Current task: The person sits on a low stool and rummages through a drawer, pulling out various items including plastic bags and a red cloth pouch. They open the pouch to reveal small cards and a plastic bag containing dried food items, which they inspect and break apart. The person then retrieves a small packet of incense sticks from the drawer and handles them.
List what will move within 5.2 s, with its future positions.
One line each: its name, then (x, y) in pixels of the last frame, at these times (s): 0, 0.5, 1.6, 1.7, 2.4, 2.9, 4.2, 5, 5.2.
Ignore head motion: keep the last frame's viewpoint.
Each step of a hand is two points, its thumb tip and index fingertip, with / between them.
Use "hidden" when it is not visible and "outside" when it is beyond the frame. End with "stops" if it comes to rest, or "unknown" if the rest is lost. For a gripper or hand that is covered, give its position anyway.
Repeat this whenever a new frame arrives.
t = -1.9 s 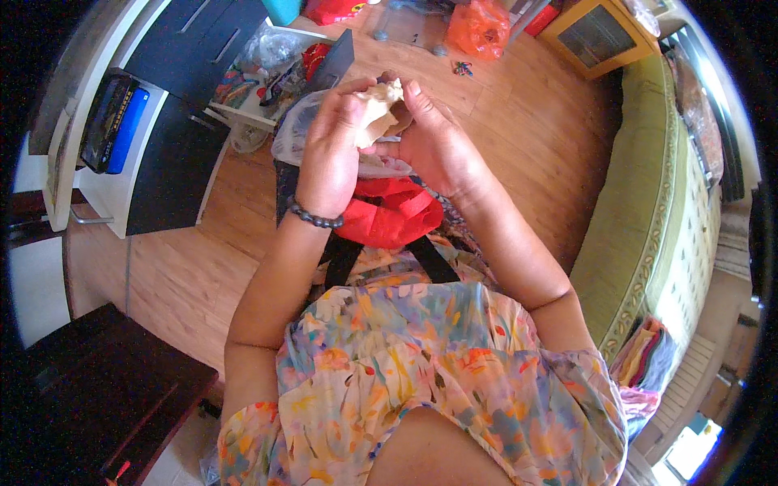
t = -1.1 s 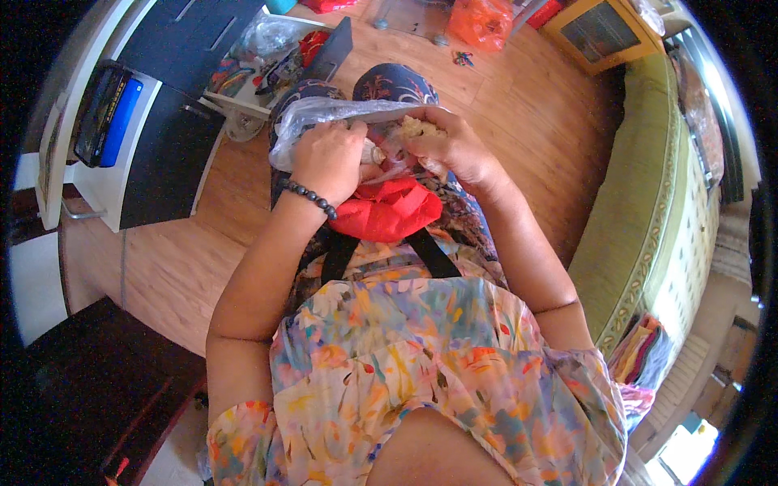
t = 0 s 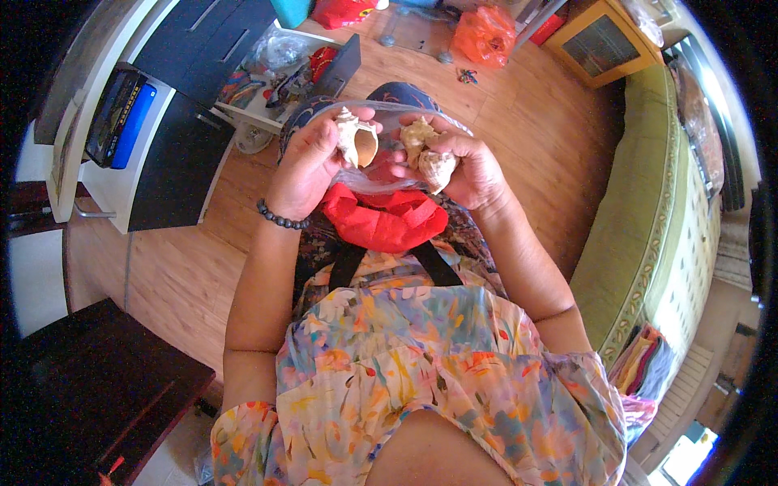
tan knobbly conch shell: (417, 135) (407, 123) hidden hidden hidden hidden hidden (405, 180) (405, 170)
whitish ridged conch shell: (436, 169) (427, 158) (435, 168) (435, 172) (434, 178) (438, 176) (449, 191) (453, 210) (453, 204)
cream conch shell: (356, 139) (374, 137) (419, 136) (419, 140) (413, 149) (416, 146) (420, 170) (424, 210) (423, 200)
cream conch shell: hidden hidden hidden (340, 173) (322, 130) (333, 133) (308, 160) (313, 179) (314, 167)
thin translucent plastic bag: (382, 160) (378, 169) (369, 149) (369, 157) (369, 152) (373, 151) (364, 158) stops
left hand: (327, 117)/(365, 107) (349, 112)/(373, 107) (346, 169)/(344, 152) (339, 182)/(339, 157) (300, 130)/(331, 106) (312, 130)/(339, 102) (281, 145)/(314, 135) (292, 165)/(323, 154) (292, 151)/(322, 141)
right hand: (435, 139)/(405, 119) (434, 121)/(400, 108) (448, 123)/(412, 98) (444, 130)/(411, 101) (437, 138)/(404, 110) (441, 134)/(406, 107) (439, 152)/(402, 142) (434, 185)/(392, 163) (438, 174)/(396, 155)

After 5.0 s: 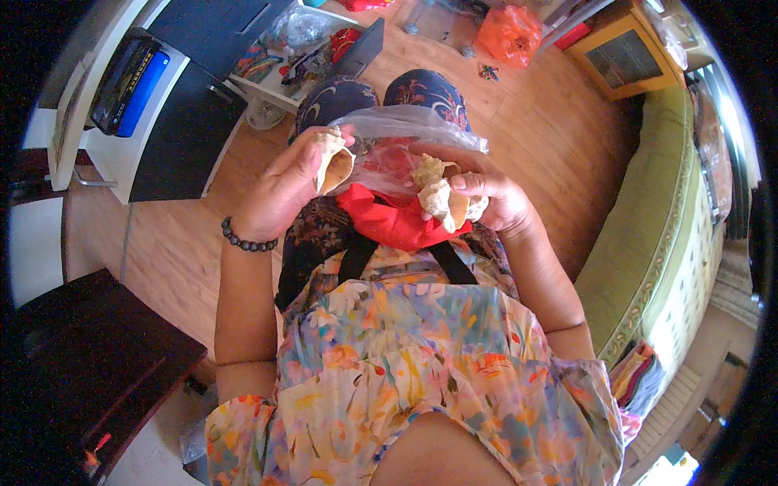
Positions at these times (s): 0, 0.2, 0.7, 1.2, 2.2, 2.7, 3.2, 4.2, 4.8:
tan knobbly conch shell: (429, 170) (429, 160) hidden hidden (443, 106) (416, 114) (389, 116) hidden hidden
whitish ridged conch shell: (475, 207) (476, 201) (470, 168) (463, 156) (452, 142) (430, 133) (430, 127) (430, 114) hidden
cream conch shell: (445, 203) (444, 193) (450, 131) (440, 123) (410, 123) (388, 137) hidden hidden hidden
cream conch shell: (333, 160) (335, 148) (387, 115) (387, 124) (372, 111) hidden hidden hidden hidden
thin translucent plastic bag: (391, 143) (390, 142) (395, 149) (404, 147) (393, 144) (375, 122) (379, 135) (380, 143) (378, 127)
left hand: (312, 143)/(345, 135) (313, 129)/(345, 121) (373, 111)/(382, 94) (377, 129)/(385, 102) (401, 129)/(389, 88) (383, 151)/(371, 104) (384, 192)/(368, 93) (372, 151)/(345, 83) (315, 114)/(316, 102)
right hand: (462, 179)/(415, 152) (466, 168)/(420, 144) (481, 117)/(438, 105) (467, 110)/(443, 100) (425, 135)/(435, 91) (409, 143)/(408, 100) (382, 141)/(377, 103) (426, 71)/(398, 82) (363, 122)/(365, 98)

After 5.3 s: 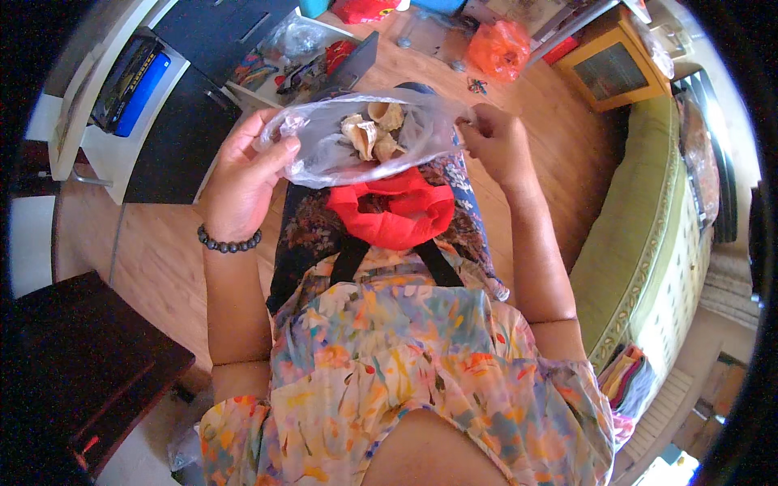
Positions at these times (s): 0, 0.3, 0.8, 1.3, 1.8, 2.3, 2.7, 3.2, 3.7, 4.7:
thin translucent plastic bag: (367, 139) (376, 133) (389, 159) (403, 164) (405, 169) (390, 167) (388, 187) (379, 149) (394, 141) (385, 157)
left hand: (291, 136)/(294, 117) (260, 128)/(260, 125) (275, 198)/(279, 174) (291, 222)/(301, 191) (334, 166)/(342, 92) (398, 142)/(407, 162) (392, 171)/(406, 160) (343, 133)/(345, 122) (401, 142)/(404, 126) (373, 130)/(374, 122)
right hand: (460, 123)/(467, 120) (511, 101)/(503, 97) (513, 180)/(522, 141) (517, 185)/(527, 169) (496, 179)/(501, 162) (427, 159)/(415, 128) (405, 124)/(381, 126) (431, 138)/(421, 128) (416, 117)/(407, 127) (383, 137)/(372, 126)

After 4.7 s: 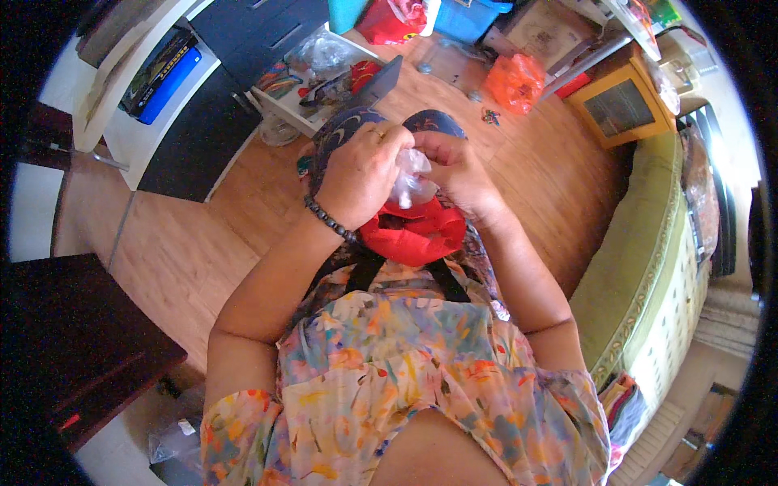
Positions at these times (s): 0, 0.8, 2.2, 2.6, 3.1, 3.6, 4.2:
thin translucent plastic bag: (411, 180) (410, 169) (386, 62) (380, 75) (292, 95) (283, 107) (275, 105)
left hand: (401, 153)/(404, 146) (405, 170)/(407, 139) (297, 102)/(296, 94) (335, 122)/(328, 98) (339, 123)/(334, 109) (318, 124)/(320, 116) (305, 105)/(299, 91)
right hand: (409, 160)/(399, 149) (435, 153)/(434, 146) (393, 55)/(385, 51) (390, 67)/(380, 70) (297, 89)/(294, 89) (286, 109)/(287, 107) (334, 98)/(329, 90)

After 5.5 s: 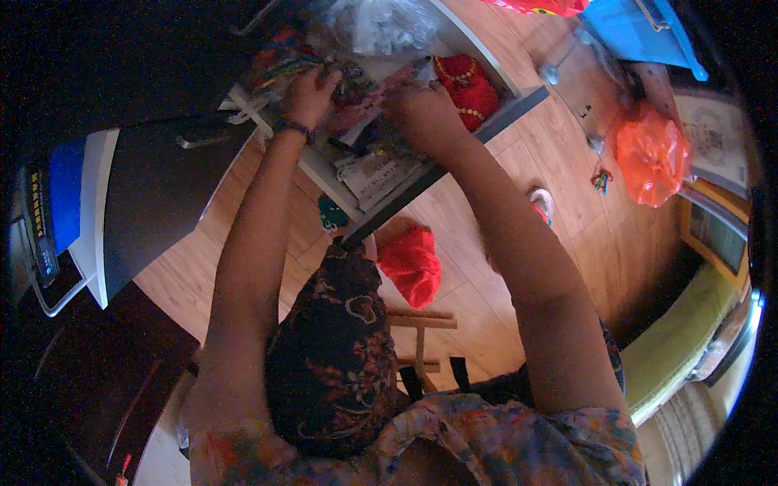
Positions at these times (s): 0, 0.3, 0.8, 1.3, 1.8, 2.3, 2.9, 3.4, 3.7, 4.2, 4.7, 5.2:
flat pink and white packet: (371, 103) (347, 91) (346, 74) (350, 74) (349, 63) (338, 74) (333, 74) stops
purple patterned packet: (353, 139) (353, 139) (373, 105) (377, 98) (354, 83) (365, 74) (352, 78) (341, 81) (337, 83) (336, 83) (332, 86) (328, 89)
clear packets of colorful sticks: hidden hidden hidden (380, 139) (380, 116) (390, 106) (375, 90) (381, 100) stops
left hand: (341, 74)/(326, 67) (345, 111)/(334, 94) (308, 75)/(316, 86) (335, 116)/(303, 87) (322, 85)/(309, 72) (369, 109)/(369, 87) (350, 92)/(351, 87) (356, 122)/(366, 110) (350, 116)/(361, 107) (360, 114)/(355, 108) (350, 90)/(355, 95) (363, 127)/(362, 106)
right hand: (396, 113)/(394, 105) (376, 75)/(383, 69) (378, 148)/(375, 122) (394, 129)/(394, 119) (414, 144)/(417, 140) (417, 144)/(416, 139) (416, 145)/(415, 139) (409, 147)/(404, 137) (411, 150)/(404, 139) (407, 148)/(402, 138) (406, 147)/(402, 134) (445, 112)/(433, 94)

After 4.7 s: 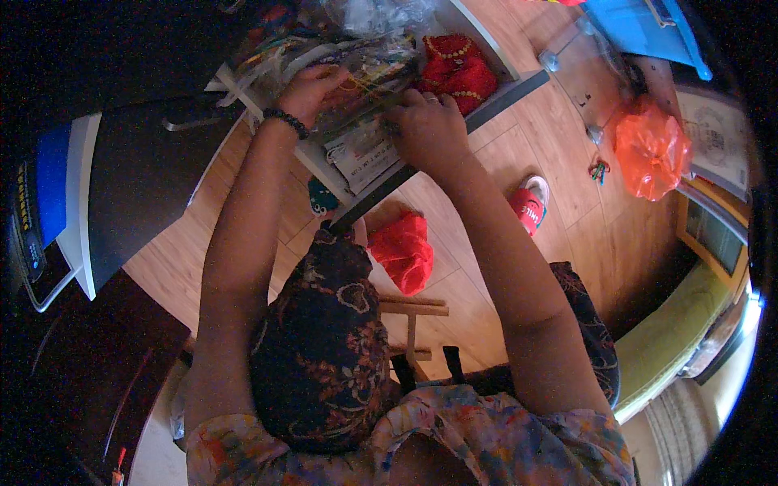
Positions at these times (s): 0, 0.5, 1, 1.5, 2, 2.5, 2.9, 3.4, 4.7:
white printed card packet: (362, 154) (362, 154) (362, 154) (362, 154) (394, 142) (390, 151) (382, 153) (374, 156) (376, 131)
left hand: (343, 70)/(348, 75) (356, 107)/(355, 85) (365, 110)/(366, 86) (339, 89)/(351, 61) (382, 162)/(385, 138) (366, 160)/(373, 138) (378, 161)/(376, 131) (376, 165)/(376, 123) (359, 142)/(351, 125)
right hand: (400, 128)/(396, 115) (441, 93)/(429, 75) (435, 98)/(433, 67) (425, 99)/(421, 70) (433, 90)/(427, 74) (410, 119)/(399, 111) (414, 112)/(410, 104) (413, 122)/(411, 110) (442, 39)/(421, 65)

